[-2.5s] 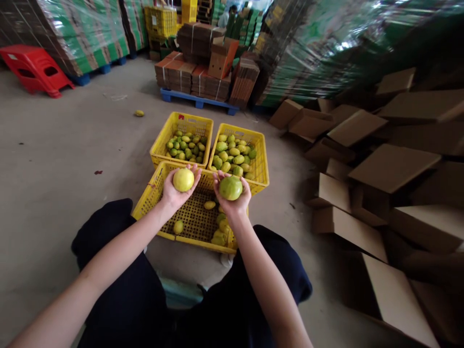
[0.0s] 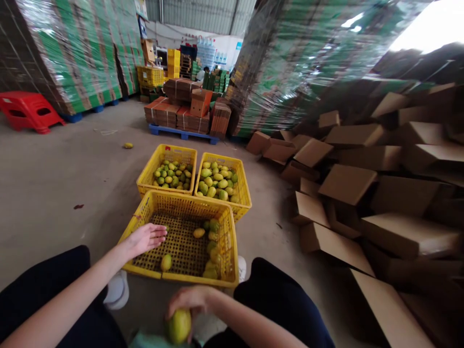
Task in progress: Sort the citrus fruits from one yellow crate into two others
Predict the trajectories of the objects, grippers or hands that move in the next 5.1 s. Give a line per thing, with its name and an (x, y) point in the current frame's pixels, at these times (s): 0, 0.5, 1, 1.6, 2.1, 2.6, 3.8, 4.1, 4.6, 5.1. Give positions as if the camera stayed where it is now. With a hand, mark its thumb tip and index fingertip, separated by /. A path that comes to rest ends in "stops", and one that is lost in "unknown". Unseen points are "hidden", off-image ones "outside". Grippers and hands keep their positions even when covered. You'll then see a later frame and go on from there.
round green citrus fruit: (179, 325) (213, 207) hidden hidden hidden hidden hidden hidden hidden hidden
bumpy green-yellow citrus fruit: hidden hidden hidden hidden hidden hidden (182, 205) (162, 217) (155, 207) (162, 205)
large yellow-green citrus fruit: hidden hidden hidden hidden hidden hidden hidden hidden (198, 228) (195, 211)
left hand: (158, 228)/(165, 226) (153, 230)/(159, 226) (154, 234)/(157, 230) (156, 244)/(167, 242) (155, 241)/(159, 240) (163, 244)/(166, 243) (162, 209)/(170, 208) (157, 208)/(165, 204) (150, 196)/(156, 196) (156, 195)/(164, 194)
right hand: (158, 309)/(164, 308) (222, 215)/(215, 221) (192, 298)/(190, 287) (200, 263)/(201, 257) (208, 236)/(210, 224) (211, 230)/(209, 221) (173, 211)/(187, 200) (188, 207)/(192, 200) unknown

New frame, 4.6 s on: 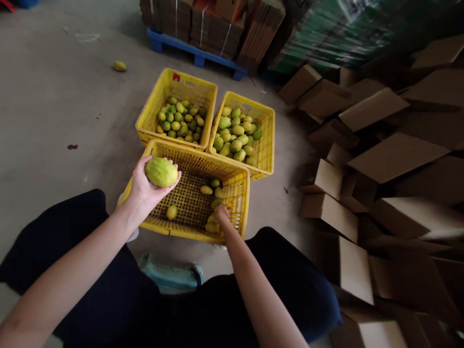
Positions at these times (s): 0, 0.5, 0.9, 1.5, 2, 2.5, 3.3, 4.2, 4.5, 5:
bumpy green-yellow citrus fruit: (161, 172) (170, 169) (187, 173) (198, 173) (202, 174) (197, 172) (178, 171) (197, 185) (191, 180) (186, 179)
large yellow-green citrus fruit: (216, 204) (236, 218) hidden hidden hidden hidden hidden hidden hidden hidden
left hand: (152, 156)/(161, 157) (161, 155)/(172, 154) (179, 160)/(189, 159) (208, 194)/(205, 155) (201, 183)/(218, 158) (199, 174)/(202, 156) (174, 159)/(186, 154) (186, 174)/(189, 169) (185, 174)/(190, 183) (183, 162)/(193, 168)

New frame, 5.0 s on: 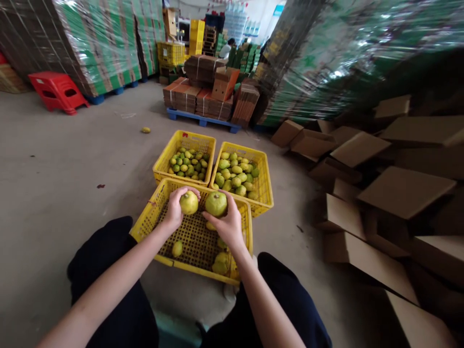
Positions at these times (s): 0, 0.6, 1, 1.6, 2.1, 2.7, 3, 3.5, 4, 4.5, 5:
bumpy green-yellow citrus fruit: (188, 202) (186, 208) (189, 210) (190, 202) (191, 201) (190, 205) (188, 205) (196, 211) (190, 200) (187, 205) (205, 289)
large yellow-green citrus fruit: (216, 203) (206, 209) (209, 212) (217, 205) (226, 205) (231, 205) (224, 209) (217, 215) (214, 205) (218, 209) (249, 211)
left hand: (187, 189)/(194, 194) (183, 188)/(190, 186) (189, 196)/(199, 192) (186, 194)/(195, 189) (189, 186)/(196, 187) (189, 182)/(199, 190) (185, 193)/(190, 187) (194, 197)/(198, 199) (186, 187)/(191, 184) (186, 188)/(193, 185) (217, 270)/(219, 282)
right hand: (203, 211)/(216, 192) (192, 218)/(204, 199) (213, 199)/(216, 202) (220, 192)/(217, 191) (235, 189)/(220, 191) (239, 189)/(228, 193) (231, 192)/(224, 195) (227, 202)/(217, 203) (224, 191)/(218, 189) (226, 196)/(220, 193) (256, 204)/(252, 196)

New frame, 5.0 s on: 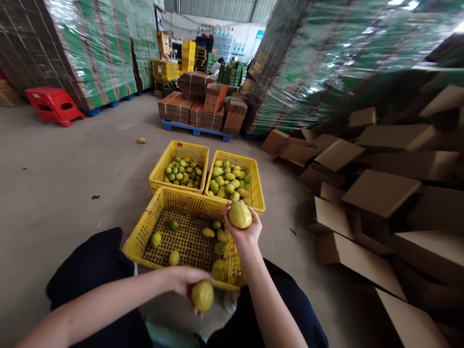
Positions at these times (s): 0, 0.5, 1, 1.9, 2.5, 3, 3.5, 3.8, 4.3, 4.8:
large yellow-green citrus fruit: (240, 215) (236, 226) (199, 305) hidden hidden hidden hidden hidden hidden hidden
oval yellow lemon: (208, 232) (208, 232) (208, 232) (208, 232) (208, 232) (208, 232) (208, 232) (208, 232) (208, 232) (188, 234)
left hand: (213, 275)/(215, 287) (176, 214)/(181, 212) (182, 238)/(180, 242) (158, 239)/(156, 234) (162, 243)/(160, 238) (157, 246)/(156, 240) (167, 244)/(167, 237) (166, 252)/(167, 244) (167, 259)/(170, 252) (178, 254)/(194, 232)
right hand: (246, 207)/(243, 200) (242, 219)/(236, 212) (187, 290)/(190, 296) (249, 258)/(250, 244) (234, 268)/(233, 252) (231, 268)/(228, 254) (216, 269)/(215, 258) (204, 248)/(206, 244) (210, 239)/(211, 233) (186, 246)/(188, 241)

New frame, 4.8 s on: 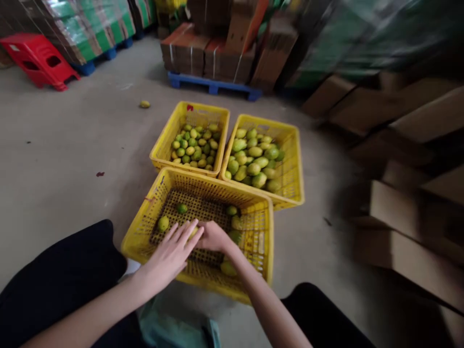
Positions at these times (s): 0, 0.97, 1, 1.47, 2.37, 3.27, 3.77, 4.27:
oval yellow lemon: (194, 233) (185, 232) (185, 231) (188, 230) (180, 220) (188, 225) (191, 216) (182, 224)
oblong yellow-green citrus fruit: (228, 268) (227, 269) (227, 268) (230, 261) (240, 230) (219, 217) (228, 210) (231, 222)
left hand: (181, 259)/(202, 234) (181, 238)/(185, 220) (181, 238)/(185, 220) (182, 237)/(187, 222) (182, 211)/(189, 208) (197, 239)/(199, 201) (195, 220)/(204, 195) (184, 198)/(205, 212)
right hand: (192, 243)/(196, 236) (214, 252)/(217, 246) unknown

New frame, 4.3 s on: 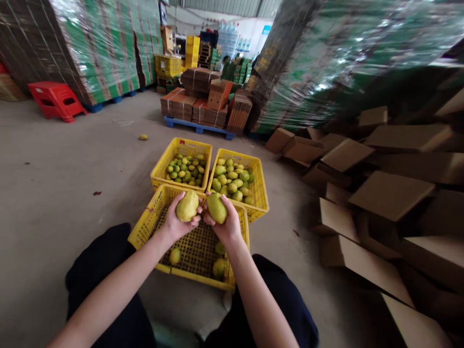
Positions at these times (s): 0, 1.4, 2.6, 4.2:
oblong yellow-green citrus fruit: (217, 208) (187, 223) (208, 209) (214, 207)
left hand: (187, 192)/(200, 201) (190, 207)/(198, 208) (187, 193)/(200, 202) (184, 188)/(194, 187)
right hand: (219, 194)/(206, 196) (178, 233)/(182, 210) (191, 214)/(202, 202) (218, 196)/(212, 196)

